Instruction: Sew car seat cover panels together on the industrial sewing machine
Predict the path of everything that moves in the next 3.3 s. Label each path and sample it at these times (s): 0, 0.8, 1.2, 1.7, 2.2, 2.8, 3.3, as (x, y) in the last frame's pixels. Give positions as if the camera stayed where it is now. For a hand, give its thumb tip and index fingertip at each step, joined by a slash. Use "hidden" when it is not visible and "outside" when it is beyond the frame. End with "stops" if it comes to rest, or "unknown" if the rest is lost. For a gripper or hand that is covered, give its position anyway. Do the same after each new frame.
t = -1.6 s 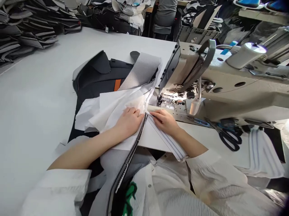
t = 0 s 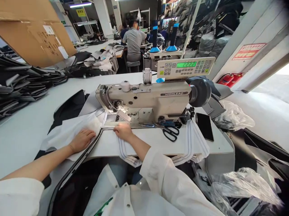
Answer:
black seat cover with orange stripe and white lining: (72, 132) (69, 131) (60, 138) (68, 133) (52, 141) (55, 141) (55, 138)
black-handled scissors: (168, 130) (168, 130) (168, 130) (160, 135) (114, 135) (106, 132) (124, 132)
left hand: (90, 139)/(95, 138) (91, 135)/(94, 136) (81, 149)/(87, 148) (100, 132)/(103, 133) (86, 124)/(88, 125) (85, 125)/(88, 126) (87, 126)/(90, 120)
right hand: (116, 131)/(114, 131) (143, 125)/(144, 124) (146, 127)/(144, 123) (161, 139)/(160, 131) (113, 136)/(110, 130) (105, 132)/(102, 126) (124, 133)/(121, 128)

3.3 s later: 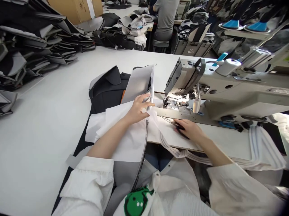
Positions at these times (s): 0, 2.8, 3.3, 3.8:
black seat cover with orange stripe and white lining: (117, 119) (105, 110) (131, 102) (121, 106)
black-handled scissors: (179, 127) (217, 126) stops
left hand: (154, 113)/(155, 106) (71, 113)/(70, 114) (128, 101)/(129, 94) (92, 105)/(91, 104)

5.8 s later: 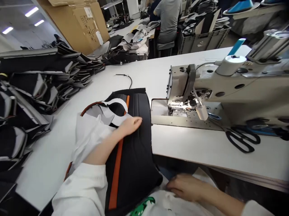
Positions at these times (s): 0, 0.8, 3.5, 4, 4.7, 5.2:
black seat cover with orange stripe and white lining: (122, 147) (130, 142) (129, 150) (111, 154) (137, 161) (137, 142)
curved gray side panel: hidden hidden hidden (136, 140) (122, 144) (123, 151)
left hand: (141, 123)/(141, 119) (165, 141)/(162, 127) (148, 135)/(151, 126) (117, 117)/(126, 117) (127, 102)/(123, 92) (122, 121)/(120, 115)
right hand: (170, 190)/(174, 195) (136, 112)/(141, 104) unknown

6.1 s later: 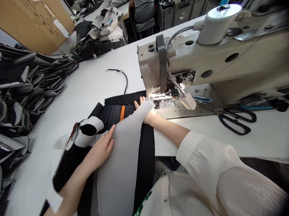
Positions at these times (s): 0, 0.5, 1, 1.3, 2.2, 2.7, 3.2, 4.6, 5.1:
black seat cover with orange stripe and white lining: (113, 135) (106, 141) (105, 139) (104, 141) (102, 147) (112, 144) (116, 144) (116, 144) (117, 140)
curved gray side panel: (118, 165) (130, 161) (133, 159) (132, 160) (134, 169) (138, 167) (142, 167) (145, 169) (146, 165)
left hand: (114, 138)/(116, 126) (141, 116)/(142, 107) (143, 113)/(143, 106) (143, 111)/(141, 101) (146, 120)/(149, 111) (154, 120)/(154, 112) (158, 119)/(158, 109) (157, 119)/(157, 111) (156, 115)/(157, 108)
right hand: (134, 112)/(135, 101) (150, 142)/(146, 125) (156, 147)/(149, 137) (156, 158)/(149, 150) (149, 164)/(146, 159) (158, 168)/(154, 168) (160, 169)/(155, 167) (161, 164)/(157, 162) (163, 159)/(161, 159)

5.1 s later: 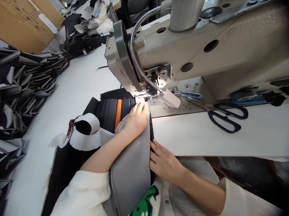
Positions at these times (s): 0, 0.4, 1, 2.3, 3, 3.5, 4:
black seat cover with orange stripe and white lining: (99, 141) (100, 136) (100, 139) (102, 134) (123, 108) (125, 110) (126, 112)
curved gray side panel: (131, 165) (130, 162) (132, 163) (134, 154) (138, 138) (139, 141) (141, 144)
right hand: (149, 158)/(148, 159) (149, 148)/(152, 145) (150, 121)/(146, 117) (151, 127)/(151, 125) (197, 188)/(190, 181) outside outside

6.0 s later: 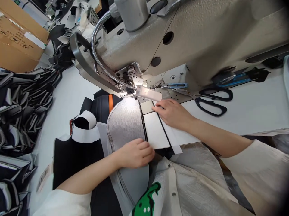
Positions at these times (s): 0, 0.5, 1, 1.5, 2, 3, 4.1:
black seat cover with orange stripe and white lining: (93, 144) (88, 148) (90, 151) (90, 148) (94, 139) (93, 145) (91, 142)
curved gray side panel: (128, 144) (125, 145) (125, 144) (122, 145) (124, 154) (129, 142) (119, 141)
short white strip with black edge: (168, 129) (158, 121) (158, 121) (158, 121) (158, 121) (161, 129) (152, 145)
left hand: (151, 158)/(154, 154) (154, 181)/(152, 177) (154, 177)/(150, 172) (155, 197)/(146, 189) (139, 124)/(144, 121) (162, 166)/(160, 164) (154, 190)/(146, 185)
right hand: (161, 111)/(153, 108) (152, 146)/(145, 137) (146, 149)/(145, 142) (145, 163)/(150, 170) (152, 159)/(156, 165) (153, 112)/(146, 110) (146, 139)/(140, 121)

